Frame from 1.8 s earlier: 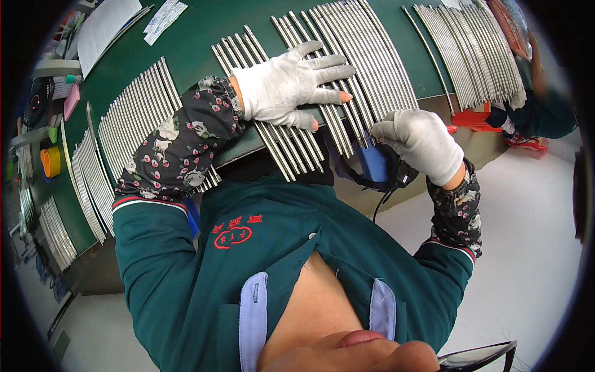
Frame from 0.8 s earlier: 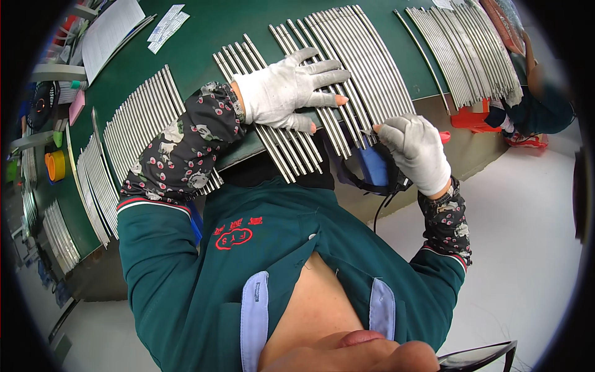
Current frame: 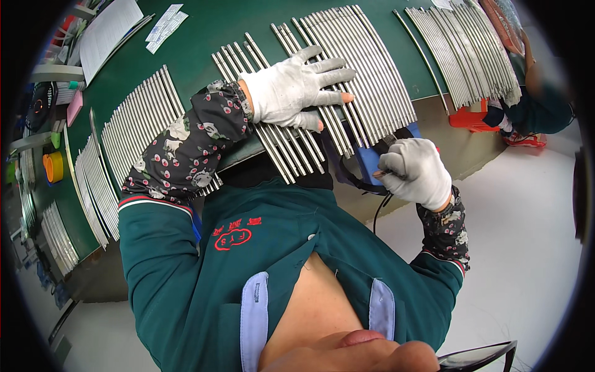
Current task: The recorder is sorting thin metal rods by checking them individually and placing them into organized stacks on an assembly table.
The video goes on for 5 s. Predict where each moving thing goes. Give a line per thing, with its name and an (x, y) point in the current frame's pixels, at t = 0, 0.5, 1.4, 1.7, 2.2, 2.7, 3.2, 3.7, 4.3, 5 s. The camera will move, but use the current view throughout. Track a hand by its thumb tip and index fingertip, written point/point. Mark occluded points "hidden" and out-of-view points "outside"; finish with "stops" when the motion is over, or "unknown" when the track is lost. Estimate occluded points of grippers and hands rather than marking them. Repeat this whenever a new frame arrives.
red utility knife: (402, 164) (403, 160) (443, 187) (441, 183) (439, 184) (439, 175) (441, 159) (442, 165) (425, 214) (403, 191)
thin metal rod: hidden (336, 84) (405, 101) (396, 108) (394, 115) (404, 119) (405, 123) (403, 124) (390, 115) (344, 74)
row of thin metal rods: (346, 82) (366, 63) stops
left hand: (322, 131)/(348, 95) (356, 102)/(357, 101) (429, 108)/(451, 108) (424, 115)/(445, 116) (424, 124)/(443, 124) (424, 128)/(448, 126) (431, 128)/(456, 128) (436, 129)/(446, 117) (420, 116)/(422, 106) (361, 114)/(364, 113)
right hand: (378, 176)/(382, 163) (385, 165)/(392, 146) (455, 154)/(447, 128) (453, 148)/(447, 123) (450, 150)/(445, 124) (450, 140)/(448, 118) (442, 131)/(450, 116) (449, 135)/(454, 115) (396, 207)/(394, 196) (388, 175)/(385, 171)

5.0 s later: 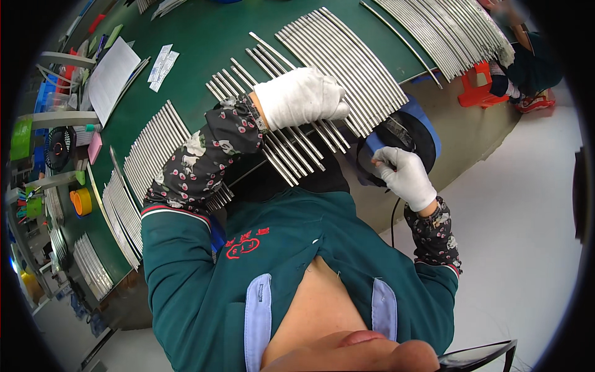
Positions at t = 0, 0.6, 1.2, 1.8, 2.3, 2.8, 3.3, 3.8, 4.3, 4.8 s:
red utility knife: (398, 177) (373, 160) (370, 160) (408, 181) (389, 141) (388, 148) (392, 179) (402, 210) (395, 196) (376, 161)
row of thin metal rods: (335, 76) (321, 87) (318, 89) (324, 93) (325, 91) (325, 91) (325, 91) (325, 91) (323, 89) (317, 91)
blue plastic stool: (386, 141) (386, 141) (386, 141) (386, 141) (386, 141) (399, 142) (392, 149) (400, 172) (396, 172) (381, 172)
black pouch with cable: (409, 139) (409, 139) (409, 139) (409, 139) (409, 139) (415, 146) (417, 170) (424, 190) (425, 192) (402, 188)
left hand: (329, 107)/(332, 105) (313, 107)/(328, 67) (309, 119)/(320, 73) (316, 111)/(334, 73) (324, 110)/(339, 71) (322, 111)/(337, 72) (331, 114)/(342, 75) (337, 118)/(348, 78) (321, 113)/(338, 74) (320, 116)/(333, 72)
right hand: (378, 163)/(375, 159) (354, 150)/(346, 145) (347, 155)/(341, 147) (363, 171)/(362, 170) (353, 121)/(349, 118) (355, 132)/(355, 135) (366, 169)/(368, 170) (376, 205)/(377, 205) (363, 202)/(363, 200) (354, 153)/(358, 153)

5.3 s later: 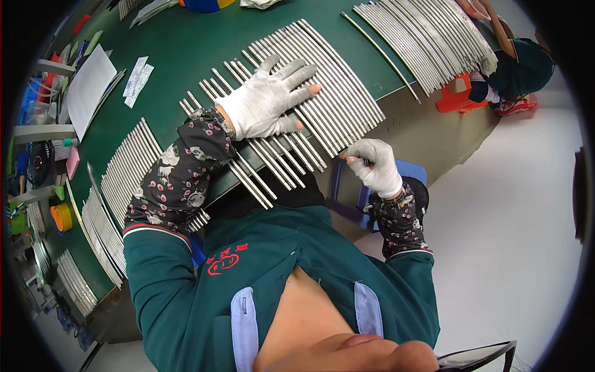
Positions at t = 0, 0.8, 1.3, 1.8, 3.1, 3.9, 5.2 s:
red utility knife: (366, 164) (391, 150) (382, 146) (391, 139) hidden (346, 165) (331, 176)
row of thin metal rods: (296, 104) (287, 95) (291, 94) (296, 93) (289, 96) (289, 98) (297, 88)
left hand: (300, 124)/(316, 84) (330, 189)/(369, 166) (332, 87)/(346, 55) (338, 87)/(348, 56) (334, 86)/(343, 56) (317, 82)/(332, 52) (237, 79)/(234, 50)
right hand: (347, 158)/(347, 157) (403, 130)/(395, 136) (384, 122)/(377, 127) (387, 121)/(384, 107) (389, 124)/(380, 96) (334, 162)/(323, 161) (320, 177)/(302, 176)

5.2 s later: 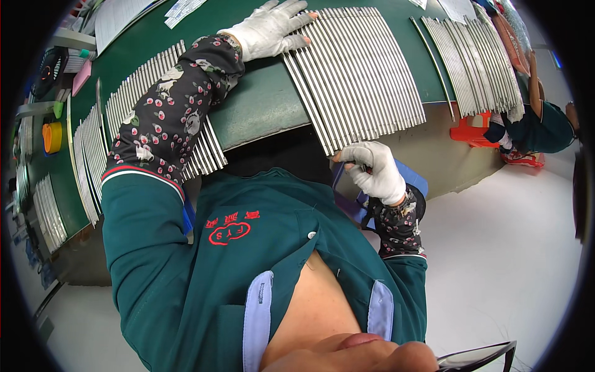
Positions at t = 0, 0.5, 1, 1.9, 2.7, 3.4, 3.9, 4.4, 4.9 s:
red utility knife: (364, 168) (343, 177) (340, 175) (375, 169) (386, 142) (387, 137) stops
row of thin metal rods: (358, 74) (355, 75) (353, 73) (348, 75) hidden hidden hidden hidden (346, 76)
left hand: (302, 42)/(308, 14) (306, 46)/(315, 16) (306, 57)/(323, 26) (318, 75)/(311, 28) unknown
right hand: (353, 166)/(338, 158) (328, 177)/(312, 164) (327, 173)/(314, 165) (365, 173)/(366, 155) (371, 147)/(364, 139) (374, 139)/(358, 129) (370, 144)/(357, 131) (374, 141)/(358, 131) (373, 137)/(360, 122)

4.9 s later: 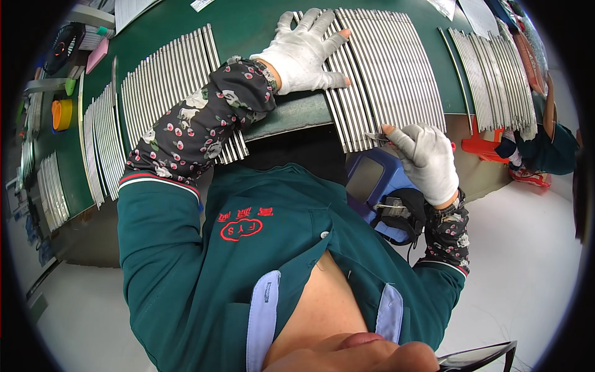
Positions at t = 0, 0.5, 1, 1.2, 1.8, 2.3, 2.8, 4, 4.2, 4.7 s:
red utility knife: (409, 142) (407, 147) (405, 146) (404, 145) (407, 142) (379, 169) (398, 157) (417, 140) stops
right hand: (397, 142)/(387, 126) (395, 150)/(385, 136) (391, 148)/(379, 134) (390, 148)/(378, 134) (395, 143)/(387, 127) (366, 174)/(361, 151) (379, 166)/(389, 148) (387, 144)/(393, 139) stops

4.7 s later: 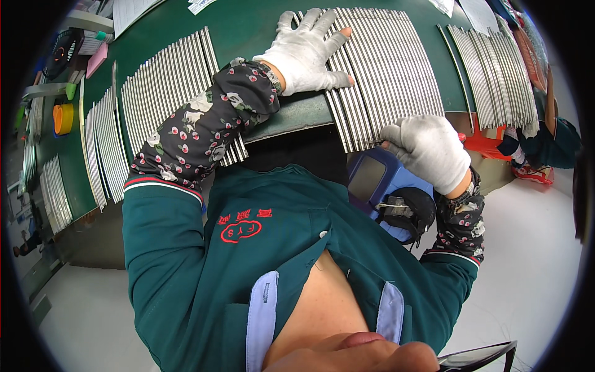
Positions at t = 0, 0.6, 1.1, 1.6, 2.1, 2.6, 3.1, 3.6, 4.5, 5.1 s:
red utility knife: (418, 140) (417, 136) (414, 142) (416, 149) (413, 148) (414, 145) (415, 144) (416, 143) (412, 167) (410, 167)
right hand: (386, 145)/(389, 136) (387, 140)/(392, 138) (391, 146)/(379, 135) (405, 148)/(375, 122) (399, 150)/(378, 135) (394, 146)/(372, 135) (394, 144)/(370, 133) (393, 143)/(370, 134) (398, 157)/(359, 131) (399, 162)/(371, 135)

